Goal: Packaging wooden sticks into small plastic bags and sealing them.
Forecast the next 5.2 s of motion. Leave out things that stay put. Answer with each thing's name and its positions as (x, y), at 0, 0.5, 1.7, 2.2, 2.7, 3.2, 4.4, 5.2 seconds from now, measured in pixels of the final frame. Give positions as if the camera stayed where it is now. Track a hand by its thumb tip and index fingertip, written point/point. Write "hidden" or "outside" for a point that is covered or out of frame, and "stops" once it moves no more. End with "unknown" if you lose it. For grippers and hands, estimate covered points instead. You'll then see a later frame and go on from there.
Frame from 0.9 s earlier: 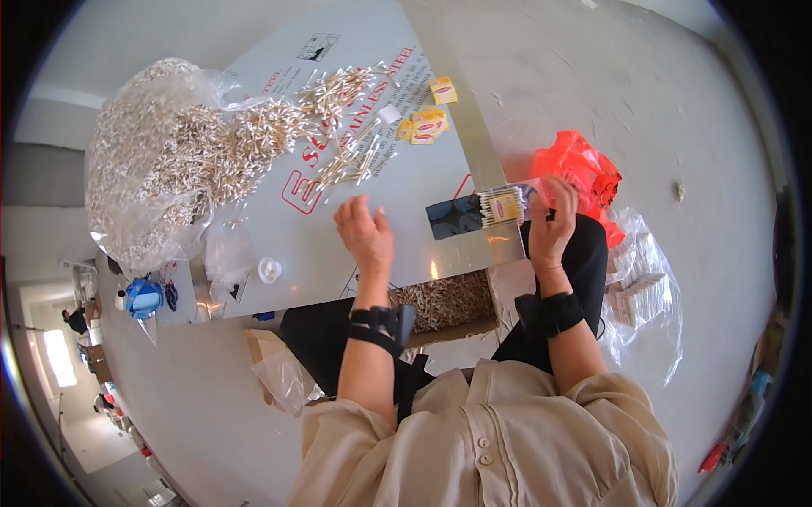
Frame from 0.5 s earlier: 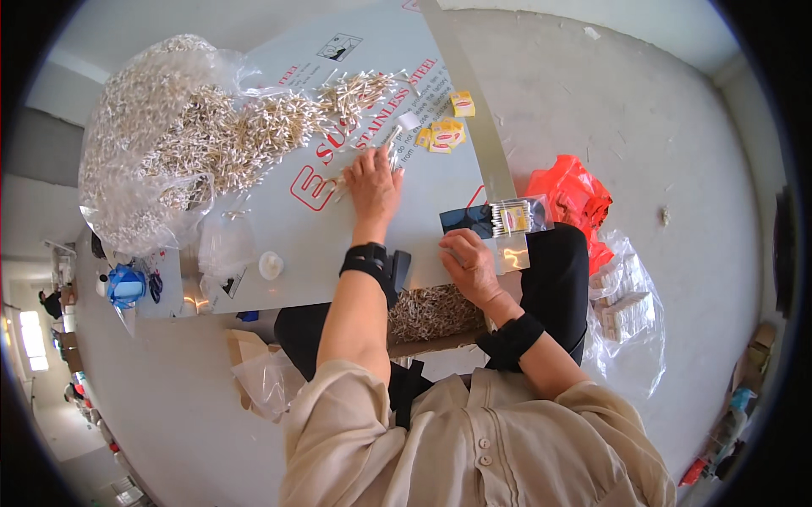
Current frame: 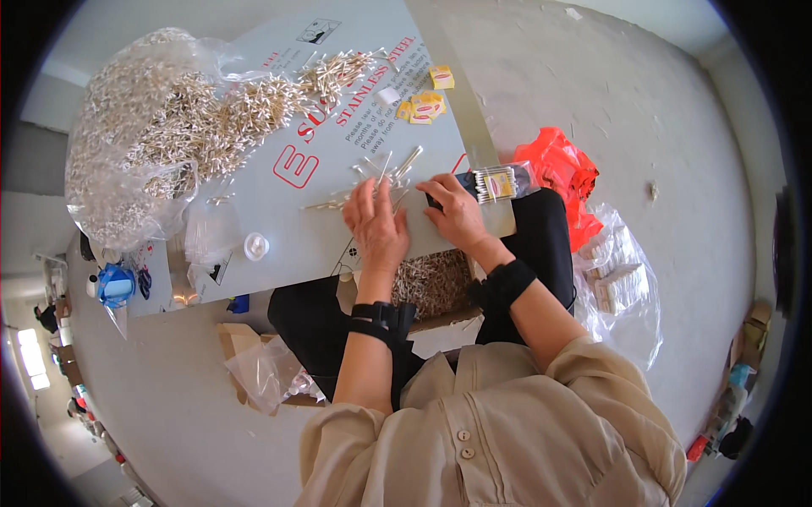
small bunch of wooden cotton swabs: (373, 186) (375, 192) (375, 191) (378, 191) (379, 195) (373, 191) (386, 195) (385, 204)
left hand: (396, 212)/(386, 187) (386, 217)/(371, 196) (408, 227)/(409, 219) (411, 227)/(412, 221) (410, 227)/(410, 221) (365, 203)/(349, 185) (369, 194)/(359, 168) (383, 305)/(365, 291)
right hand: (428, 213)/(420, 190) (413, 211)/(416, 203) (434, 174)/(419, 164) (421, 166)/(413, 154) (429, 200)/(433, 197) (410, 223)/(401, 183) (392, 234)/(390, 190) (394, 227)/(393, 185)

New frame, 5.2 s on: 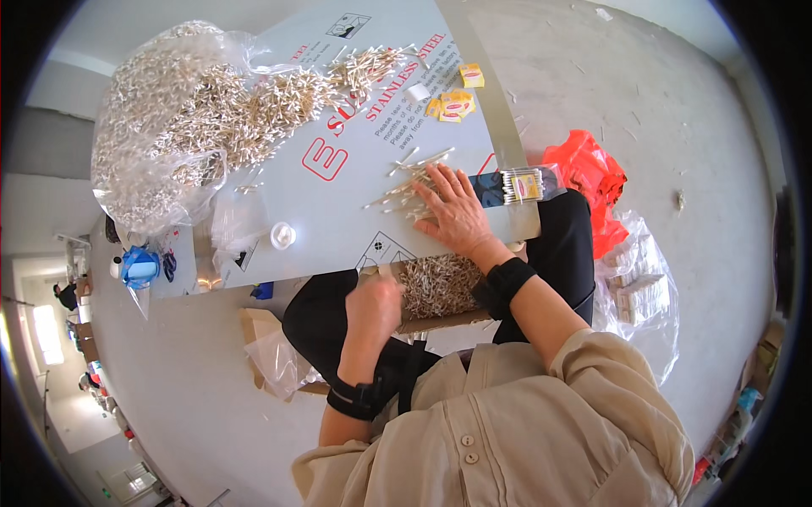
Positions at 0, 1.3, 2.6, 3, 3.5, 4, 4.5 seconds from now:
small bunch of wooden cotton swabs: (411, 200) (432, 200) (437, 205) (438, 206) (437, 207) (443, 195) (450, 193)
left hand: (404, 299)/(388, 285) (422, 232)/(417, 208) (417, 201)/(421, 193) (418, 207)/(421, 194) (419, 206)/(422, 201) (462, 222)/(438, 179) (461, 214)/(429, 178)
right hand: (419, 223)/(419, 182) (459, 222)/(457, 201) (468, 187)/(469, 186) (464, 193)/(465, 191) (476, 183)/(472, 180) (473, 182)/(469, 177) (474, 187)/(470, 172)

